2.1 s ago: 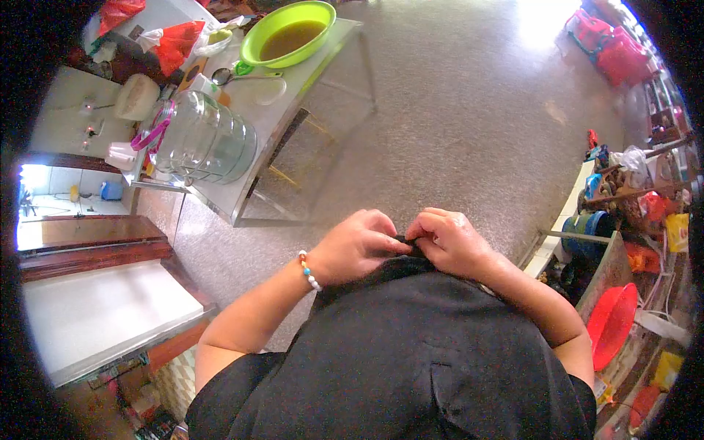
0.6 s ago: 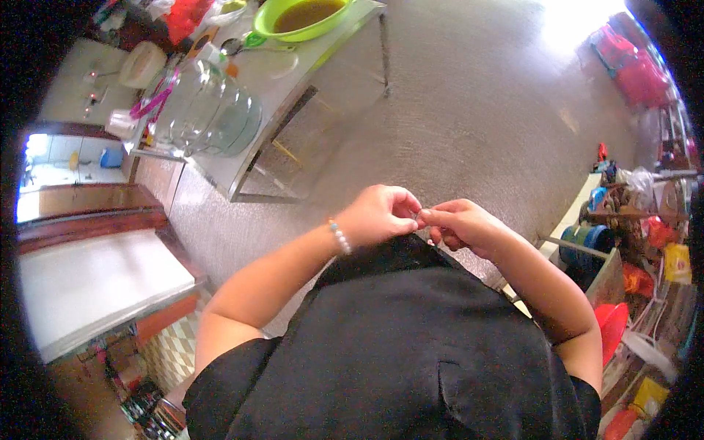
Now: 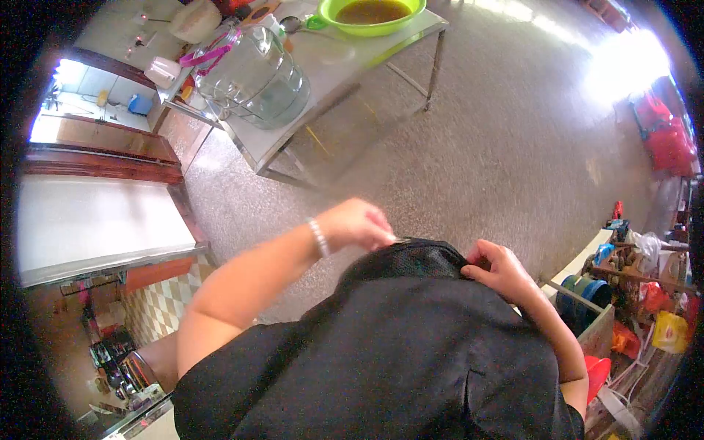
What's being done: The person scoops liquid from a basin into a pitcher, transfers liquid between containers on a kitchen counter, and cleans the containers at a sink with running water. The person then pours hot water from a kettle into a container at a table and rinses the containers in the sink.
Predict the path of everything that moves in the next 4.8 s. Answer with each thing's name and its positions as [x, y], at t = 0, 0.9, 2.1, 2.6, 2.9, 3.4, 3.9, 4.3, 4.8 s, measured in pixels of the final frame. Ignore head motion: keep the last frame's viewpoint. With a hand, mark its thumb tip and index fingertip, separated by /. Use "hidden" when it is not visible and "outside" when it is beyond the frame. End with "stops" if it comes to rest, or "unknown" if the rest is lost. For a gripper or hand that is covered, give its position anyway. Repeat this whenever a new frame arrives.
left hand: [396, 239]/[387, 240] [396, 215]/[396, 215] [327, 336]/[334, 340] [307, 246]/[306, 243] [322, 109]/[325, 111] [321, 30]/[309, 36] [290, 32]/[266, 46] [272, 41]/[249, 52] [276, 44]/[270, 51]
right hand: [465, 271]/[472, 264] [528, 367]/[527, 365] [449, 267]/[445, 260] [458, 112]/[458, 124] [435, 67]/[437, 75] outside/[406, 7] [409, 4]/[403, 9] [412, 2]/[408, 7] outside/[417, 2]

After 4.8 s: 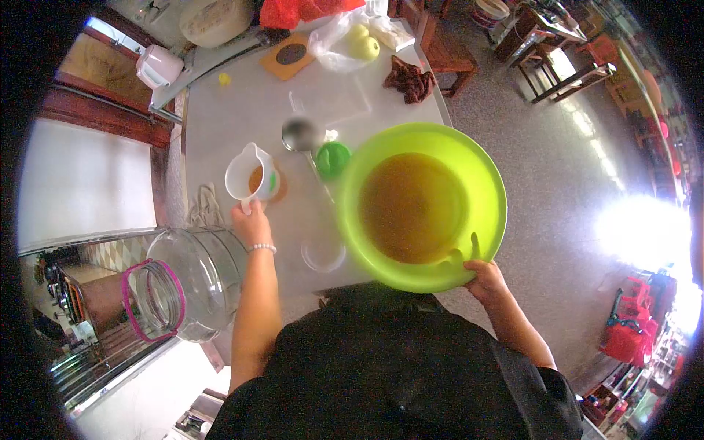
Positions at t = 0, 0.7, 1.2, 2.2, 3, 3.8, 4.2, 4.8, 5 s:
green plastic basin: [422, 207] [451, 201] [481, 199] [503, 195] [454, 198] [445, 196] [448, 196] stops
small clear measuring cup: [254, 176] [267, 187] [329, 194] [365, 194] [362, 212] [378, 211] [384, 209] [395, 191] [415, 167]
left hand: [257, 200]/[248, 202] [270, 213]/[276, 214] [325, 229]/[331, 225] [365, 233]/[360, 222] [328, 242]/[329, 236] [363, 220]/[352, 216] [389, 220]/[374, 217] [422, 237]/[416, 235] [442, 225]/[434, 224]
right hand: [466, 263]/[463, 245] [493, 261]/[493, 240] [524, 262]/[525, 237] [548, 261]/[546, 236] [491, 250]/[483, 232] [478, 246]/[469, 228] [479, 246]/[471, 227] [476, 246]/[467, 228] [475, 246]/[465, 230]

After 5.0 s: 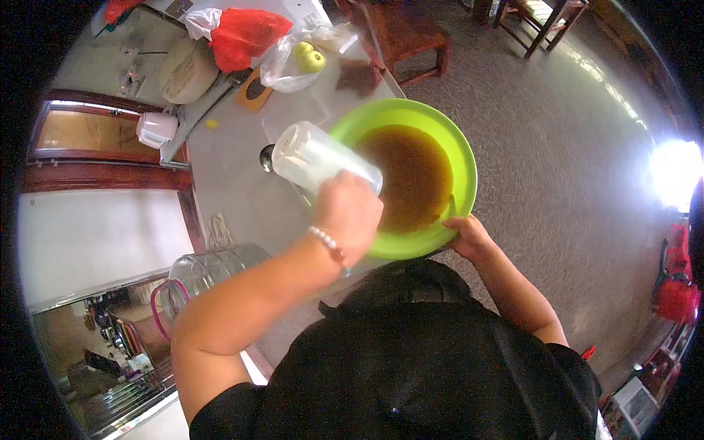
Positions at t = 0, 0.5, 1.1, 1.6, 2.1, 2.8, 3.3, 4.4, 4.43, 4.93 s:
green plastic basin: [398, 178] [400, 180] [396, 177] [398, 177] [396, 176] [386, 178] [361, 195] hidden hidden hidden
small clear measuring cup: [323, 163] [354, 181] [327, 180] [334, 184] [286, 175] [243, 204] [297, 309] [204, 409] [202, 408] [177, 380]
left hand: [361, 209]/[357, 209] [343, 208]/[338, 201] [297, 232]/[293, 212] [338, 235]/[337, 236] [313, 220]/[307, 216] [243, 234]/[250, 227] [286, 332]/[285, 318] [215, 418]/[211, 415] [212, 417]/[209, 414] [181, 388]/[185, 384]
right hand: [446, 222]/[437, 207] [446, 220]/[437, 207] [449, 208]/[440, 199] [449, 207]/[442, 201] [449, 205]/[440, 199] [471, 191]/[450, 192] [490, 231]/[491, 234] [241, 343]/[243, 343] [236, 341]/[239, 340] [173, 342]/[175, 341]

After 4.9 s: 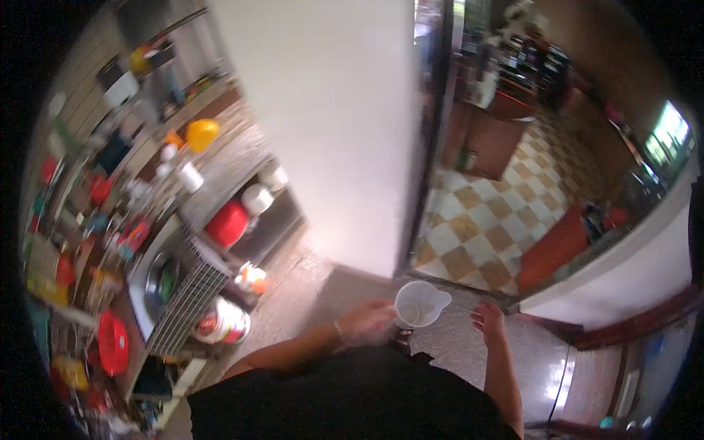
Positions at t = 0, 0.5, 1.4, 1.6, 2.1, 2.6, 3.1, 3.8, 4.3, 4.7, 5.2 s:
small clear measuring cup: [420, 304] [532, 204] [556, 124] [573, 123] [595, 113] [625, 128] [646, 151] [656, 176] stops
tall translucent plastic pitcher: hidden hidden [673, 208] [673, 208] [673, 208] [673, 208] [673, 208] [673, 208] [674, 205] [672, 192] [668, 184]
white oval pitcher lid: hidden hidden [678, 202] [678, 202] [678, 202] [678, 202] [678, 202] [678, 202] [678, 202] [674, 191] [673, 182]
left hand: [396, 310]/[397, 309] [514, 206]/[513, 207] [545, 120]/[546, 122] [564, 120]/[564, 122] [588, 110]/[588, 112] [620, 124]/[620, 127] [642, 147]/[641, 149] [653, 172]/[653, 174] [655, 175]/[654, 178] [656, 172]/[655, 174] [667, 184]/[668, 186]
right hand: [480, 308]/[478, 306] [524, 332]/[522, 332] [563, 165]/[562, 169] [575, 179]/[573, 183] [604, 171]/[603, 174] [619, 194]/[617, 196] [643, 202]/[643, 200] [670, 194]/[672, 196] [675, 203]/[680, 205] [672, 192]/[676, 194] [672, 182]/[675, 185]

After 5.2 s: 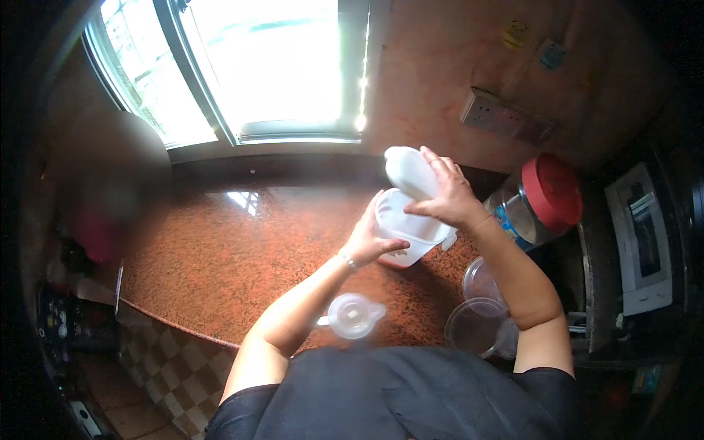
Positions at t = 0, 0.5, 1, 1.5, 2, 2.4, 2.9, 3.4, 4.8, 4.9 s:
small clear measuring cup: [353, 316] [353, 316] [353, 316] [353, 316] [353, 316] [354, 313] [354, 313] [356, 307] [349, 279] [350, 278]
tall translucent plastic pitcher: [406, 231] [405, 237] [405, 231] [421, 232] [429, 252] [428, 255] [452, 248] [445, 226] [389, 254] [392, 253]
white oval pitcher lid: [412, 173] [396, 165] [251, 265] [264, 310] [262, 318] stops
left hand: [407, 246]/[383, 193] [373, 191]/[349, 161] [240, 272]/[246, 263] [255, 319]/[260, 315] [320, 337]/[306, 309] [333, 329]/[327, 318] [333, 327]/[329, 319] [334, 322]/[333, 316] [355, 285]/[341, 280] [355, 285]/[343, 280]
right hand: [414, 201]/[427, 150] [427, 161]/[388, 168] [457, 235]/[447, 234] [470, 218]/[462, 228] [476, 248]/[472, 251] [478, 251]/[471, 249] [497, 244]/[484, 238] [491, 222]/[483, 229] [377, 247]/[401, 241] [377, 248]/[401, 241]

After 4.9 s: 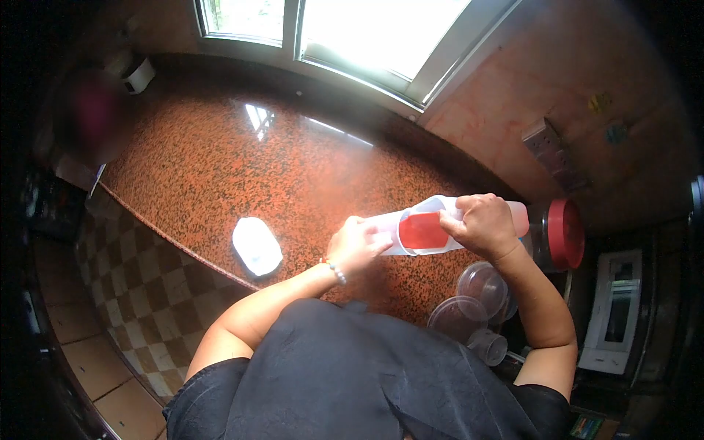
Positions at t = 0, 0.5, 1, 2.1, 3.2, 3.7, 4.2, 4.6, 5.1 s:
tall translucent plastic pitcher: [453, 224] [455, 223] [475, 233] [459, 235] [470, 204] [440, 199] [436, 215] [442, 218] [418, 248]
left hand: [390, 242]/[373, 233] [379, 241]/[373, 241] [373, 239]/[366, 237] [382, 245]/[374, 243] [391, 241]/[384, 242] [374, 236]/[378, 238] [369, 247]/[373, 257] [373, 250]/[370, 251] [358, 246]/[356, 246]
right hand: [446, 214]/[463, 217] [480, 214]/[487, 225] [509, 229]/[506, 238] [482, 225]/[494, 233] [395, 232]/[415, 225] [361, 275]/[368, 269] [354, 293]/[360, 288] [371, 275]/[376, 271] [424, 269]/[441, 261]

